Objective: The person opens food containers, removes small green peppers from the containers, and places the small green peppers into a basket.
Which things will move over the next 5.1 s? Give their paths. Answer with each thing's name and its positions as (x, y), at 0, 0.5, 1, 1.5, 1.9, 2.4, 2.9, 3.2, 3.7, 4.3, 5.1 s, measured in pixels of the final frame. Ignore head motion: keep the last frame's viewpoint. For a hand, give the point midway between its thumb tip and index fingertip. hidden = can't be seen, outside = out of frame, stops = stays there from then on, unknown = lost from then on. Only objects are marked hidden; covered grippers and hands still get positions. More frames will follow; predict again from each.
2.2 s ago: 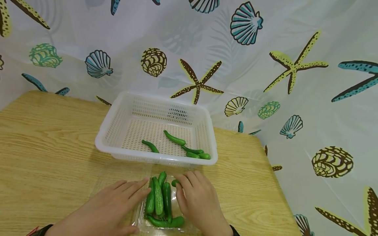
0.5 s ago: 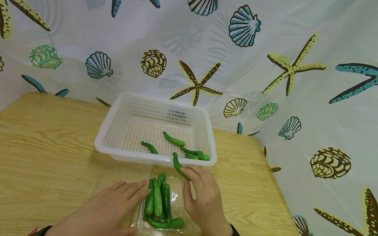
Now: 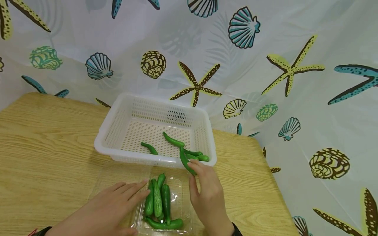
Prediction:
small green pepper: (186, 163) (198, 156) (200, 159) (198, 158) (198, 157) (199, 157) (177, 141) stops
right hand: (191, 166) (203, 159) (203, 159) (200, 160) (200, 159) (200, 160) (195, 164) (189, 170) (185, 173) (182, 176) (175, 181)

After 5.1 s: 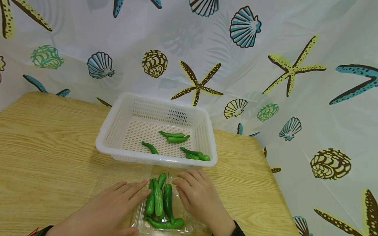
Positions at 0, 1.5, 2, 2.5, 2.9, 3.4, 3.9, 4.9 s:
curved dark green pepper: (168, 200) (168, 200) (168, 205) (169, 207) (170, 207) (170, 205) (166, 199) (163, 181)
right hand: (176, 180) (171, 194) (171, 194) (171, 197) (173, 200) (173, 196) (169, 191) (173, 176)

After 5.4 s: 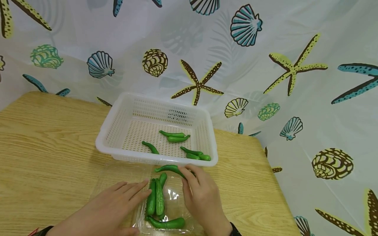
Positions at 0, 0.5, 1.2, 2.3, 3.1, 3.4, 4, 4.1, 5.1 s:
curved dark green pepper: (171, 168) (182, 162) (193, 156) (176, 145) stops
right hand: (183, 169) (191, 166) (197, 161) (197, 162) (187, 168) (181, 173) (173, 182) (171, 186) (161, 203)

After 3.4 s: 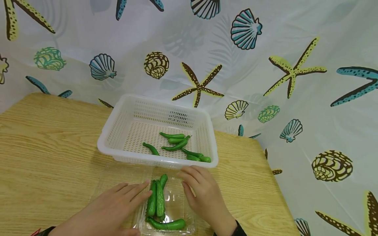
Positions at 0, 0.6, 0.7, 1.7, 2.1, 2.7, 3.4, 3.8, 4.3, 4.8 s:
light green pepper: (161, 199) (161, 199) (161, 199) (161, 199) (160, 200) (161, 200) (162, 200) (164, 203) (167, 204) (171, 200)
tapered green pepper: (163, 181) (163, 181) (163, 181) (163, 181) (163, 181) (167, 182) (169, 181) (172, 180) stops
right hand: (182, 174) (174, 184) (171, 187) (162, 205) (161, 204) (162, 203) (163, 201) (165, 203) (169, 202) (173, 195)

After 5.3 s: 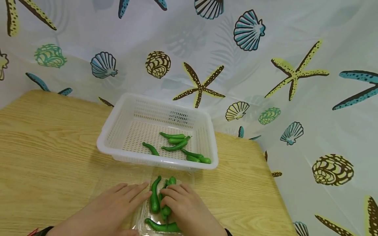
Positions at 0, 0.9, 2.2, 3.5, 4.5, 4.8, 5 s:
light green pepper: (166, 206) (164, 204) hidden (197, 166) (214, 151) stops
slender dark green pepper: (164, 192) (164, 191) (172, 184) (190, 179) (206, 162) stops
tapered green pepper: (172, 181) (174, 182) (175, 196) stops
right hand: (166, 206) (165, 202) (175, 188) (203, 175) (219, 160) stops

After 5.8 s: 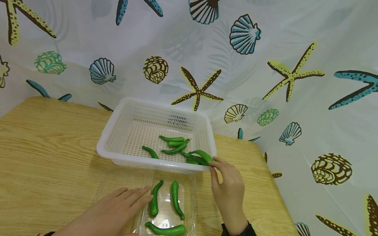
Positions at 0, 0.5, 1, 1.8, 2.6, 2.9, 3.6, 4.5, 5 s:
light green pepper: (203, 155) (201, 156) (186, 155) stops
tapered green pepper: (175, 199) (175, 199) (175, 199) (175, 199) (175, 199) (175, 199) (174, 196) (172, 194) (167, 191)
right hand: (210, 164) (208, 162) (207, 163) (186, 177) (175, 192) (173, 194) (174, 195) (174, 196) (174, 192)

